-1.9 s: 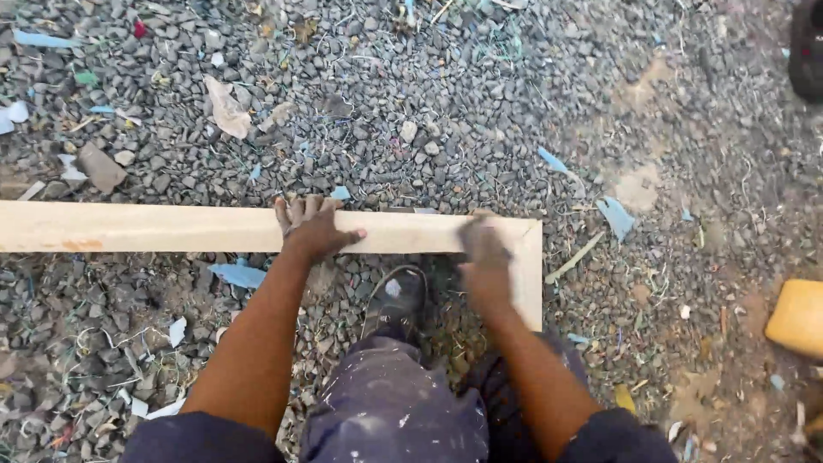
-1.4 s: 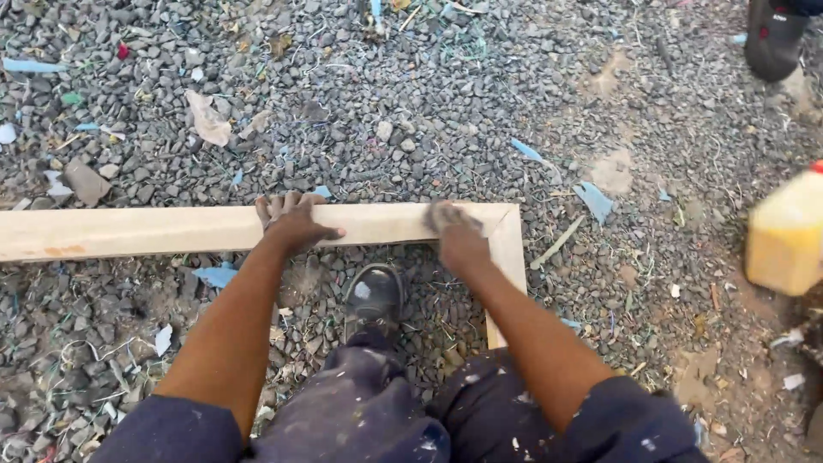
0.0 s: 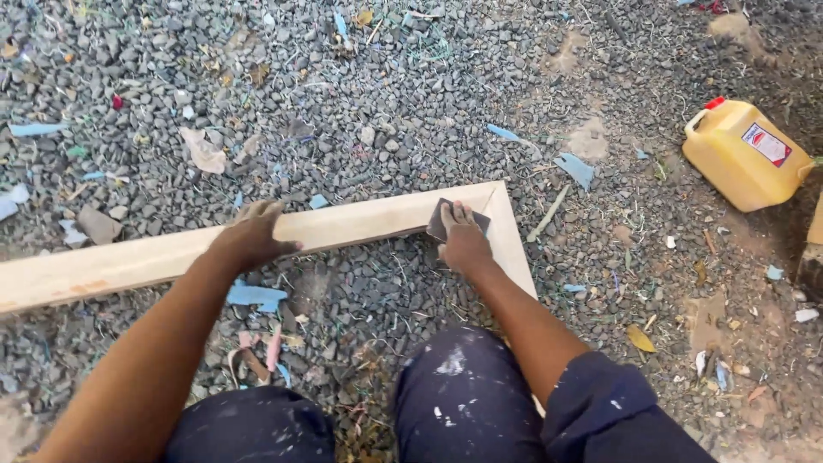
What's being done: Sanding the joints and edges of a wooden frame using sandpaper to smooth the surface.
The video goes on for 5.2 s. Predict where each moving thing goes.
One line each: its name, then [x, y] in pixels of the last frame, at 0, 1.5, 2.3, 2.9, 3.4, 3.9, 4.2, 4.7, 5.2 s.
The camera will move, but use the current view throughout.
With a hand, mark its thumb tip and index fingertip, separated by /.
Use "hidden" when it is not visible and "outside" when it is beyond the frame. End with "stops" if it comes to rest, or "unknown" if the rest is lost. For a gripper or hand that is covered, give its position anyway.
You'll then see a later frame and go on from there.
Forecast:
dark sandpaper piece: [454, 221] [414, 210] [456, 214] [365, 230] [360, 227] [409, 221] [434, 193] [347, 222] [350, 241]
left hand: [300, 244]/[283, 203] [324, 201]/[305, 211] [310, 186]/[297, 205] [300, 178]/[297, 205] [301, 183]/[292, 207] [299, 184]/[291, 208] [303, 186]/[293, 211] [304, 192]/[290, 216] [295, 194]/[287, 216]
right hand: [443, 246]/[446, 205] [411, 226]/[399, 194] [442, 229]/[449, 192] [362, 247]/[351, 210] [365, 249]/[345, 209] [407, 237]/[400, 209] [421, 181]/[453, 183] [326, 244]/[359, 216] [353, 266]/[356, 229]

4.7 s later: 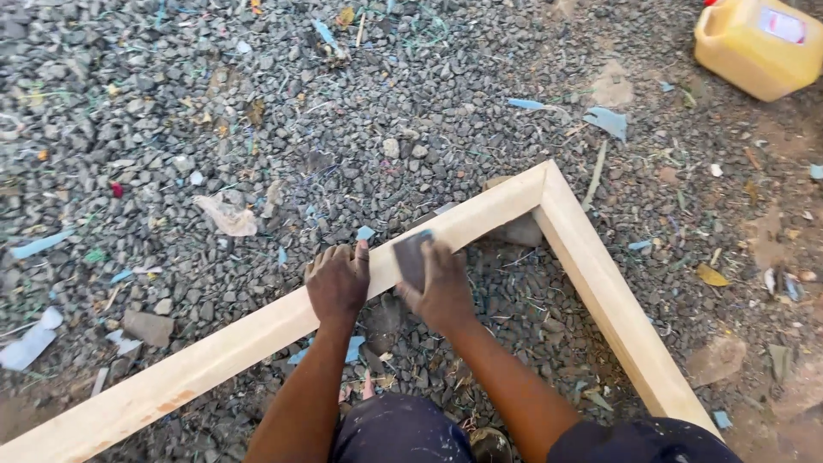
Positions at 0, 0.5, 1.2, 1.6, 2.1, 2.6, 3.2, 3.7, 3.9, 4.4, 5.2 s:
dark sandpaper piece: [414, 258] [420, 275] [468, 272] [501, 227] [504, 221] [513, 217] [496, 226] [483, 248] [533, 205] [523, 229] [528, 208]
left hand: [364, 242]/[353, 267] [356, 246]/[350, 268] [403, 267]/[372, 232] [417, 256]/[376, 235] [415, 285]/[392, 239] [406, 289]/[390, 238] [435, 273]/[396, 229] [437, 272]/[398, 235] [437, 276]/[399, 238] [438, 275]/[399, 235] [433, 262]/[399, 244]
right hand: [400, 288]/[425, 248] [430, 299]/[423, 261] [483, 299]/[469, 255] [504, 251]/[498, 210] [497, 250]/[496, 214] [512, 247]/[515, 207] [486, 258]/[506, 213] [474, 273]/[468, 235] [521, 224]/[529, 191] [508, 249]/[512, 218] [521, 230]/[518, 194]

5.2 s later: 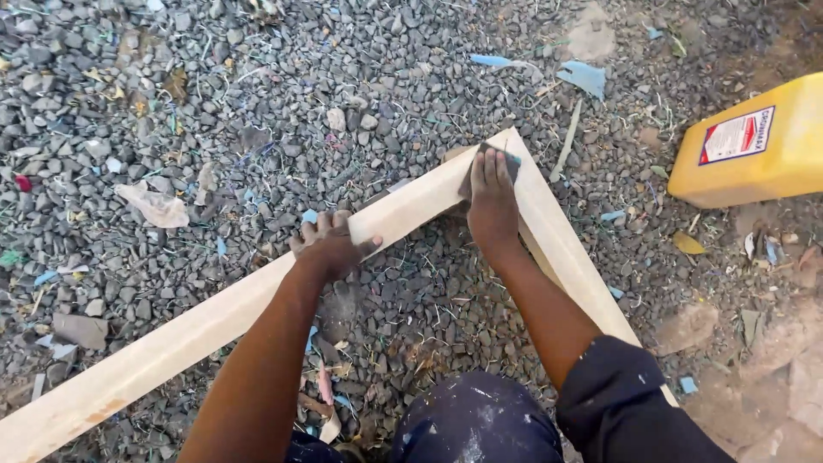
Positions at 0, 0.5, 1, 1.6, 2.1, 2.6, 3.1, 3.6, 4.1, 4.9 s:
dark sandpaper piece: [490, 170] [452, 200] [435, 207] [485, 170] [477, 185] [489, 183] [436, 221] [497, 162] [469, 180] [466, 182]
left hand: [379, 239]/[346, 219] [385, 248]/[348, 215] [384, 248]/[346, 214] [385, 246]/[342, 213] [385, 244]/[344, 216] [380, 252]/[341, 223] [379, 261]/[343, 218] [374, 269]/[342, 219] [374, 268]/[339, 217] [365, 262]/[338, 215]
right hand: [484, 194]/[478, 155] [453, 216]/[440, 181] [447, 224]/[416, 198] [480, 200]/[468, 154] [485, 209]/[462, 179] [488, 217]/[474, 172] [444, 248]/[410, 212] [495, 189]/[476, 146] [467, 215]/[456, 162] [463, 218]/[453, 165]

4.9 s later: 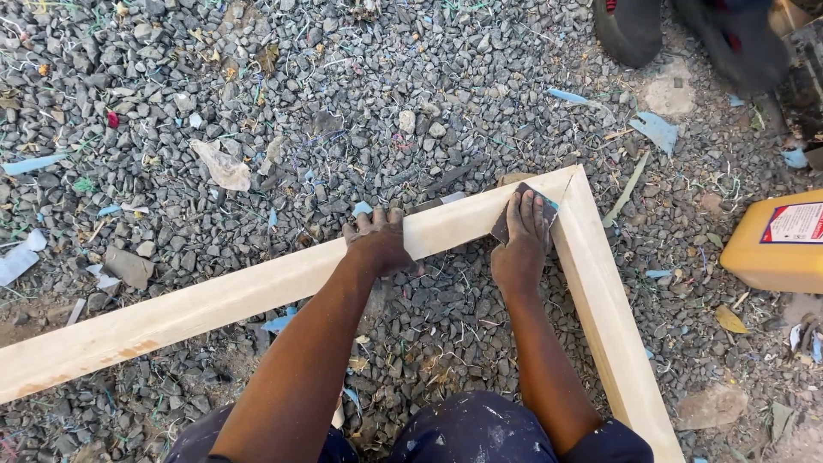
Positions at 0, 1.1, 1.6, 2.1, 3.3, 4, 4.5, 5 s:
dark sandpaper piece: [525, 213] [482, 216] [484, 202] [546, 182] [509, 213] [513, 211] [451, 232] [378, 226]
left hand: [412, 267]/[396, 217] [429, 250]/[401, 211] [429, 258]/[400, 217] [423, 255]/[398, 219] [433, 253]/[403, 209] [372, 268]/[342, 239] [359, 250]/[347, 275] [344, 252]/[343, 278]
right hand: [513, 248]/[516, 195] [483, 242]/[470, 203] [484, 208]/[481, 200] [548, 189]/[554, 184] [502, 251]/[503, 195] [512, 253]/[507, 191] [462, 261]/[434, 222] [390, 241]/[374, 226]

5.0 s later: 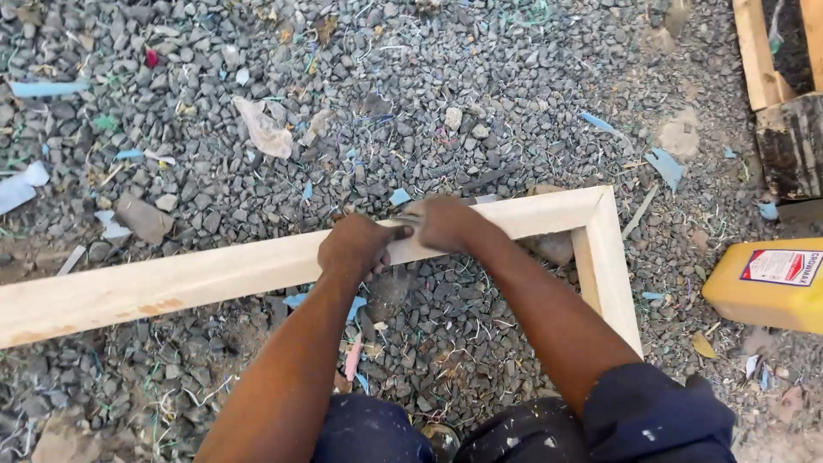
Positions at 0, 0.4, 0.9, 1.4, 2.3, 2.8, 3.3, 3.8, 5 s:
dark sandpaper piece: [414, 217] [434, 219] [466, 224] [484, 201] [486, 200] [436, 207] [456, 202] [511, 196] [576, 219]
right hand: [427, 234]/[407, 217] [445, 231]/[435, 228] [483, 224]/[466, 210] [505, 206]/[501, 205] [503, 217]/[479, 205] [420, 199]/[440, 210] [452, 189]/[470, 196] [520, 195]/[517, 204] [549, 222]/[563, 197]

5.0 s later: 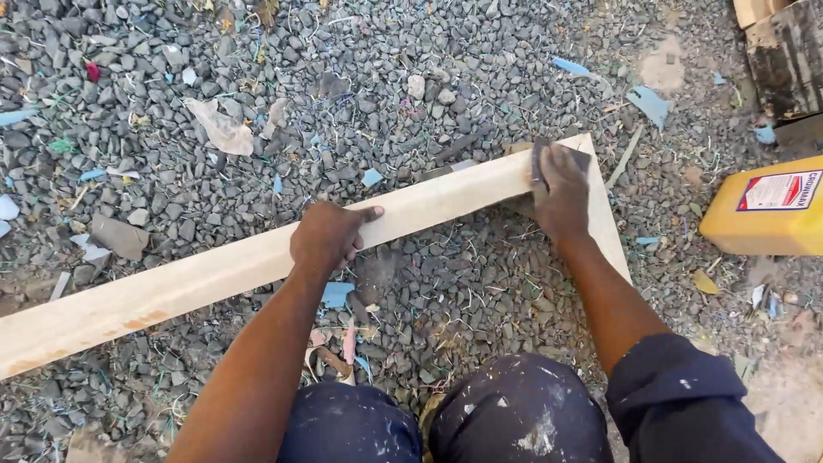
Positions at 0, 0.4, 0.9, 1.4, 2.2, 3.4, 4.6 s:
dark sandpaper piece: [558, 168] [550, 174] [467, 203] [467, 203] [570, 157] [579, 164] [577, 160]
left hand: [370, 215]/[356, 245] [366, 213]/[355, 244] [367, 209]/[357, 244] [364, 213]/[353, 246] [391, 212]/[384, 189] [535, 158]/[523, 150] [559, 146]/[562, 140]
right hand: [530, 175]/[544, 147] [522, 189]/[535, 158] [450, 218]/[455, 188] [450, 227]/[449, 200] [573, 165]/[580, 143] [567, 165]/[599, 152] [564, 162]/[596, 150]

